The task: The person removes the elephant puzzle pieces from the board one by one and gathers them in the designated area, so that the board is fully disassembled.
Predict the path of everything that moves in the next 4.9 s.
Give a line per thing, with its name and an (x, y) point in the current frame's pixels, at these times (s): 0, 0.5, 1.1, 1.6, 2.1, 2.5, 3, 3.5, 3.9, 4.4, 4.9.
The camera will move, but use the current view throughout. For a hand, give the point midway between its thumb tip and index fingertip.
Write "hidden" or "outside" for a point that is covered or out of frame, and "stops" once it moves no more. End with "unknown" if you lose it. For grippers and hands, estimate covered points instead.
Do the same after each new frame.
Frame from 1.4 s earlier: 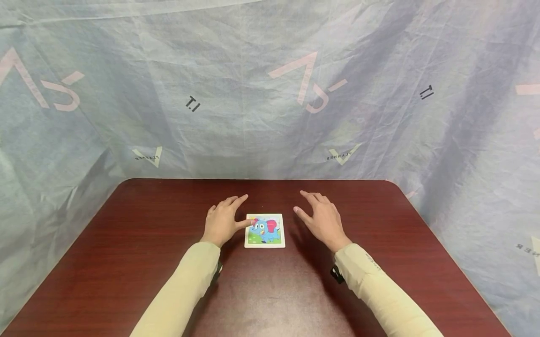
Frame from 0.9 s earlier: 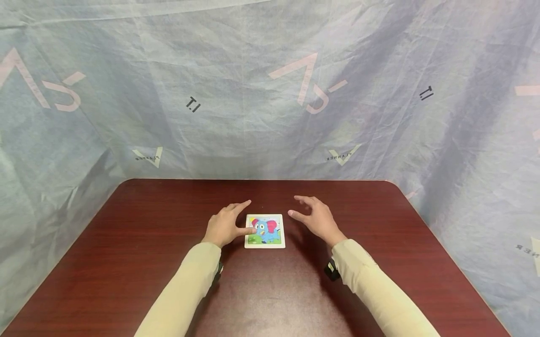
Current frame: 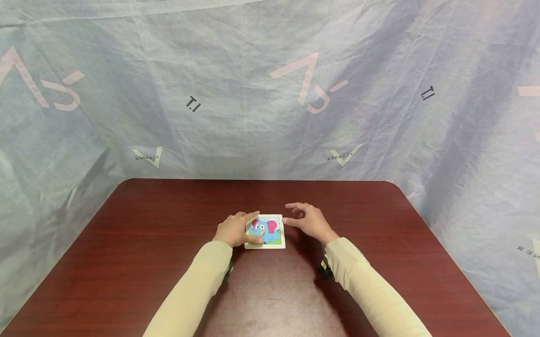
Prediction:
pale blue and pink corner puzzle piece: (274, 222) (274, 222) (274, 222) (274, 221) (275, 221) (275, 220) (276, 222) (277, 221) (277, 222) (282, 217) (291, 218)
right hand: (288, 213) (285, 216) (281, 220) (279, 222) (279, 223) (280, 223) (282, 224) (282, 223) (282, 224) (289, 218) (298, 218)

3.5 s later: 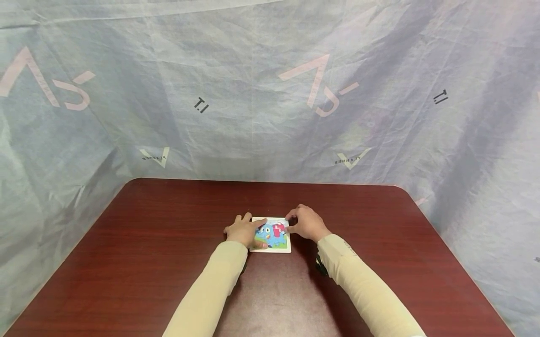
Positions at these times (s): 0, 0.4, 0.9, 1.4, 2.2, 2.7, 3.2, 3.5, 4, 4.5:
pale blue and pink corner puzzle piece: (283, 224) (283, 225) (288, 220) (298, 221) stops
right hand: (288, 227) (288, 228) (295, 222) (304, 222) (308, 225) (306, 223) (302, 224) (299, 226) (292, 231) (287, 235)

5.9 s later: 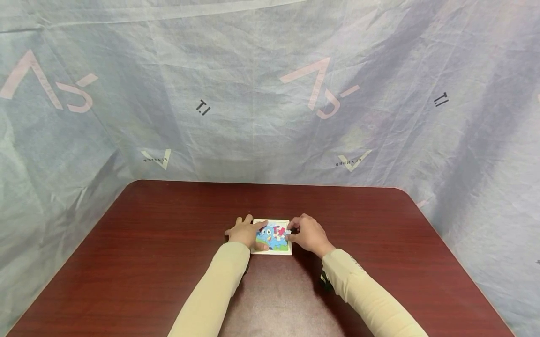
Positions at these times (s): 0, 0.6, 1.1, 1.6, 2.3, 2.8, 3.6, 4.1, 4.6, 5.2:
pink and blue edge puzzle piece: (284, 233) (287, 231) (287, 231) (288, 228) (299, 225) (311, 224) (319, 226) stops
right hand: (289, 236) (291, 235) (292, 235) (294, 231) (304, 228) (317, 225) (326, 228) (325, 228) (321, 227) (308, 233)

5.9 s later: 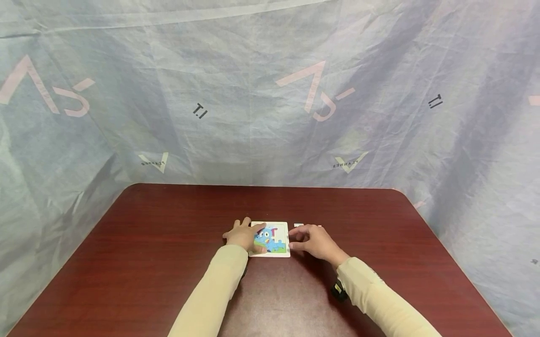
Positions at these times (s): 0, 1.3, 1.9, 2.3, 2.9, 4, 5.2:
blue and green corner puzzle piece: (280, 247) (280, 247) (281, 245) (280, 245) (281, 242) (296, 229) (328, 226)
right hand: (292, 241) (284, 245) (284, 244) (284, 246) (284, 244) (299, 233) (333, 229)

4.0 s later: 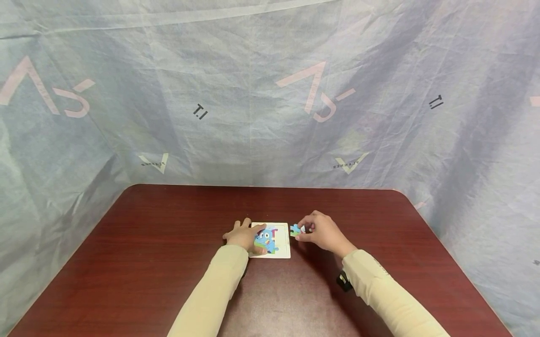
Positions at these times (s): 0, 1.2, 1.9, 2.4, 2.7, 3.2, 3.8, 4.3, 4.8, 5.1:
blue and green corner puzzle piece: (296, 230) (329, 227) (334, 230) stops
right hand: (299, 234) (333, 229) (339, 233) (338, 234) (337, 233) (332, 229) (319, 232) (305, 232) (293, 234) (288, 234)

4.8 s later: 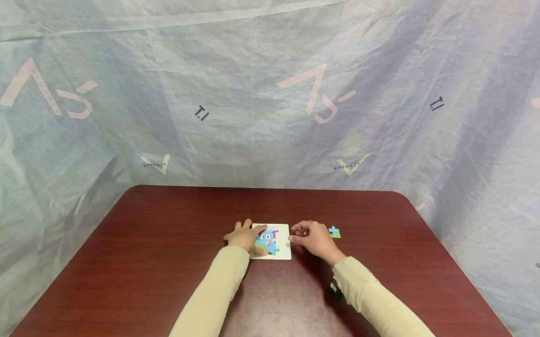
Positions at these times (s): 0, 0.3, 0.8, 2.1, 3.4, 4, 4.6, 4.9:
right hand: (294, 235) (289, 235) (283, 232) (278, 237) (277, 233) stops

